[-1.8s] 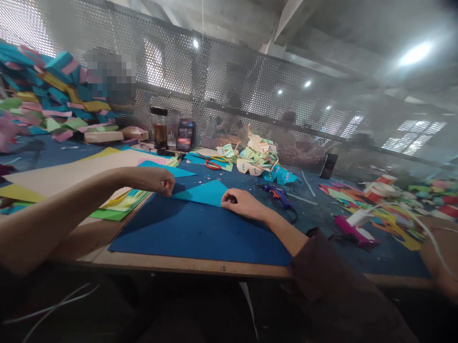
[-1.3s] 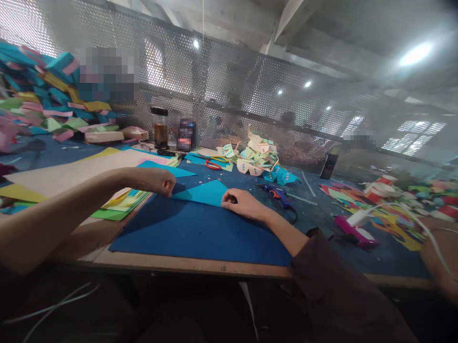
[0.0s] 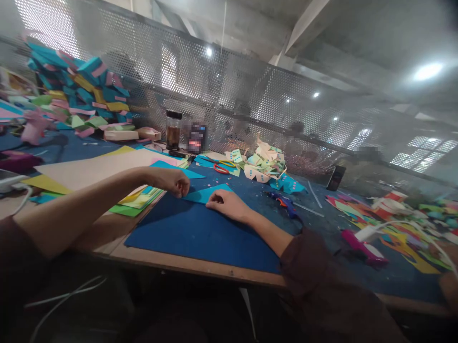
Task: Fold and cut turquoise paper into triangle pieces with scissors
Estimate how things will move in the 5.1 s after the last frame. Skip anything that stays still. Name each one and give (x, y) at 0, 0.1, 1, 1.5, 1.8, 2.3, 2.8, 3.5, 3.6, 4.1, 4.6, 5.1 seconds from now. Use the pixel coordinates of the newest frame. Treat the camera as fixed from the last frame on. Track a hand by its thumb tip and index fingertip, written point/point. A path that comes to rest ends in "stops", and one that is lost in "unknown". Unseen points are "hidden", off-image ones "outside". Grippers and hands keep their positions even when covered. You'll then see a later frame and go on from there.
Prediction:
left hand: (178, 197)/(183, 199) (178, 196)/(183, 199) (196, 202)/(188, 199) (201, 201)/(188, 198) (202, 203)/(198, 200) (203, 203)/(199, 202) (206, 203)/(199, 202) (206, 204)/(199, 201) (205, 204)/(200, 202) (199, 203)/(200, 201) (193, 202)/(195, 200) (188, 200)/(190, 199)
right hand: (206, 206)/(210, 206) (206, 205)/(210, 206) (204, 201)/(211, 205) (204, 202)/(211, 204) (205, 203)/(210, 204) (214, 205)/(212, 206) (212, 206)/(212, 205) (219, 207)/(213, 206) stops

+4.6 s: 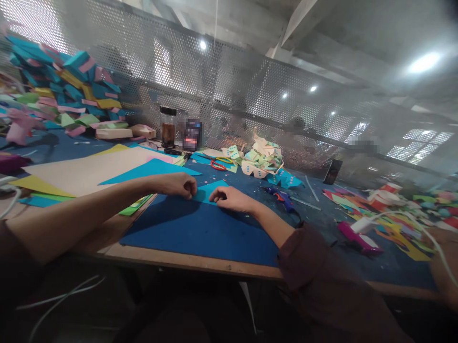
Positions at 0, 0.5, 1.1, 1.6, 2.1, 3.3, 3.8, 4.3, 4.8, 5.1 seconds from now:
turquoise paper triangle: (211, 189) (211, 189) (211, 189) (211, 189) (211, 188) (217, 192) stops
left hand: (190, 199)/(192, 197) (185, 197)/(187, 196) (175, 195)/(179, 195) (170, 193)/(174, 194) (196, 193)/(196, 194) (202, 200)/(197, 201) (202, 201)/(198, 201) (201, 201)/(197, 201) (202, 199)/(200, 199) (204, 200)/(204, 200)
right hand: (219, 204)/(211, 203) (219, 204)/(211, 203) (219, 205)/(211, 203) (219, 204)/(211, 203) (217, 204)/(211, 203) (235, 208)/(225, 203) (245, 211)/(234, 205) (251, 212)/(238, 205) (237, 208)/(233, 203) (231, 207)/(230, 203)

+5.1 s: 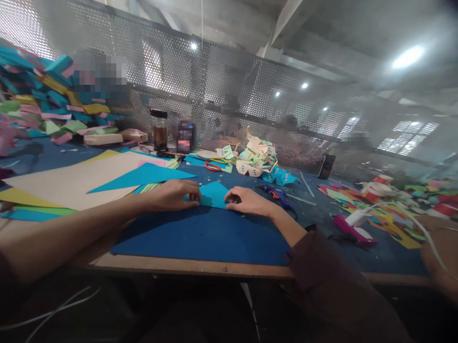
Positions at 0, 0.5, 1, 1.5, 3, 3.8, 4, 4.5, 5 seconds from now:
left hand: (198, 203)/(199, 203) (200, 202)/(200, 204) (203, 205)/(203, 204) (204, 204)/(204, 205) (198, 201)/(198, 204) (197, 201)/(195, 203) (198, 200)/(193, 201) stops
right hand: (226, 208)/(225, 204) (221, 208)/(222, 206) stops

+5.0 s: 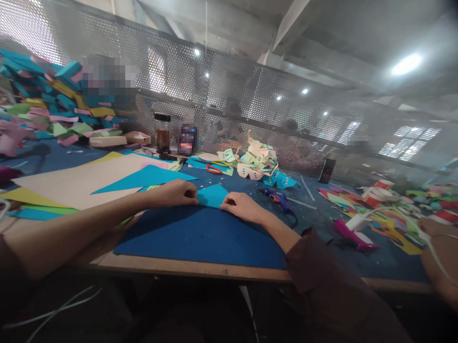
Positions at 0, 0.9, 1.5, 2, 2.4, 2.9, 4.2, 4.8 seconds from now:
left hand: (199, 203)/(190, 203) (197, 202)/(187, 202) (195, 202)/(186, 202) (195, 202)/(186, 202) (195, 202)/(185, 202) (195, 202)/(185, 202) (191, 201)/(181, 201) (189, 201)/(179, 201)
right hand: (220, 207)/(224, 209) (222, 208)/(226, 210) (223, 208)/(226, 210) (224, 208)/(227, 210) (225, 208)/(228, 210) (226, 208)/(229, 211) (232, 210)/(237, 212) (236, 211)/(241, 213)

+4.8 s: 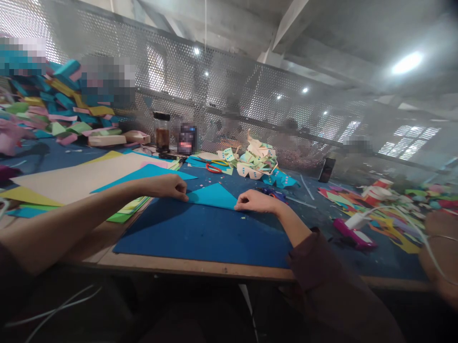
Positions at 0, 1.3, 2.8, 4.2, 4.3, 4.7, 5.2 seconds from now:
left hand: (188, 200)/(179, 200) (183, 200)/(174, 199) (188, 201)/(187, 200) (208, 202)/(198, 202) (208, 202)/(199, 202) (206, 202)/(202, 202) (206, 202)/(211, 207)
right hand: (235, 210)/(241, 212) (241, 211)/(248, 213) (242, 211)/(249, 213) (216, 204)/(223, 207) stops

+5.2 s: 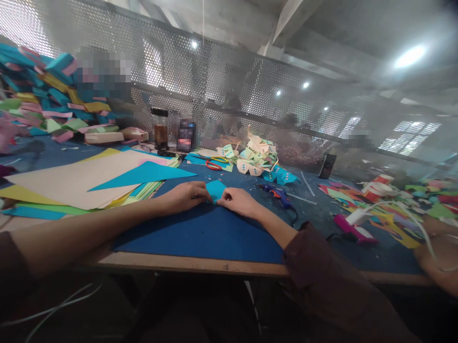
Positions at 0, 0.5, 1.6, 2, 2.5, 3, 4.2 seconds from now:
right hand: (217, 202)/(224, 204) (218, 202)/(223, 203) (222, 204)/(227, 205) (223, 204)/(228, 205) (224, 205)/(229, 205) (228, 205)/(232, 206) (232, 207)/(235, 207)

